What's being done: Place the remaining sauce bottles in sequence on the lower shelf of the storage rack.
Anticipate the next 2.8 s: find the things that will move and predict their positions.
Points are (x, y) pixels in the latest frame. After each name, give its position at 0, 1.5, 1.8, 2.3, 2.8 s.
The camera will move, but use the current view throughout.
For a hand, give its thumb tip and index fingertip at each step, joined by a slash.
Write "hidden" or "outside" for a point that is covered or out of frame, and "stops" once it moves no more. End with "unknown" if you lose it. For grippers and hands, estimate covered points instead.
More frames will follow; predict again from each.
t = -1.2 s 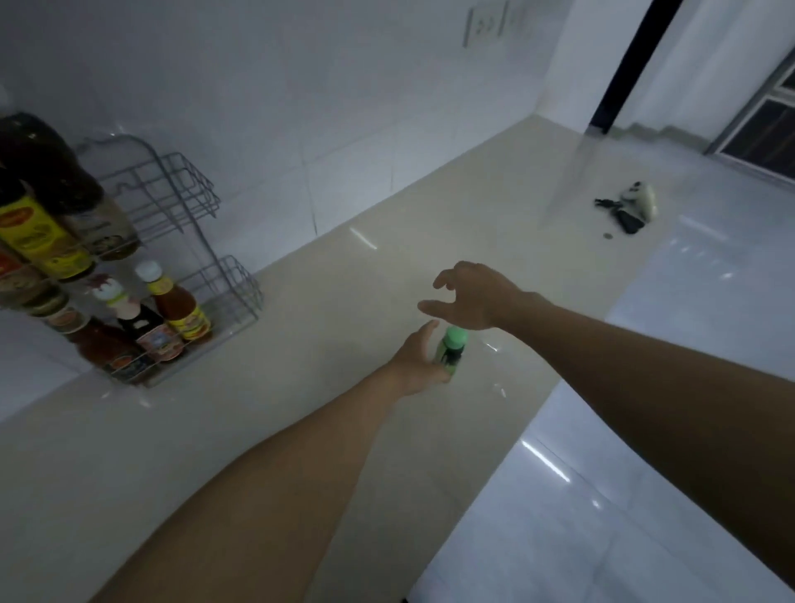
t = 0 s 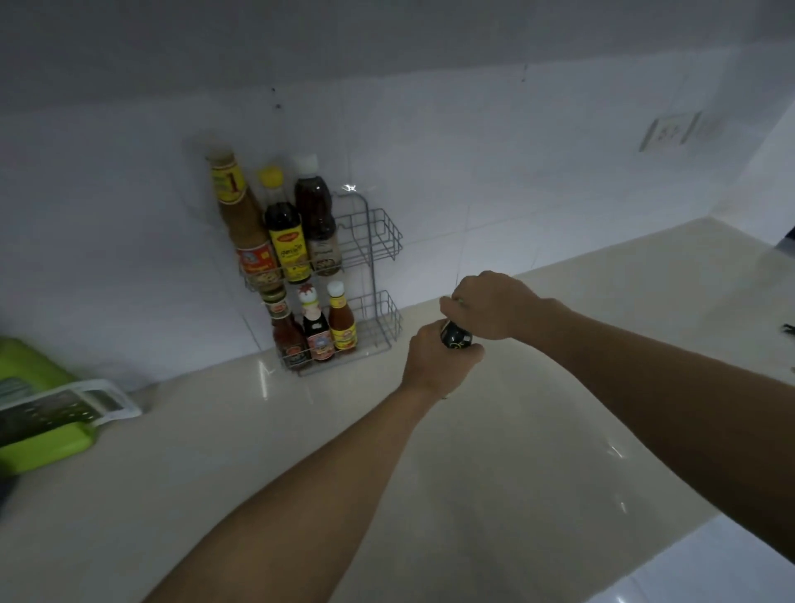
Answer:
small green-capped sauce bottle: (456, 336) (368, 350) (363, 303) (360, 311) (362, 320)
left hand: (474, 351)/(459, 352) (391, 359)/(369, 337) (361, 348)/(345, 330) (315, 354)/(280, 349) (317, 354)/(292, 346)
right hand: (444, 298)/(476, 319) (349, 331)/(358, 332) (350, 301)/(360, 294) (348, 310)/(359, 300) (346, 323)/(362, 311)

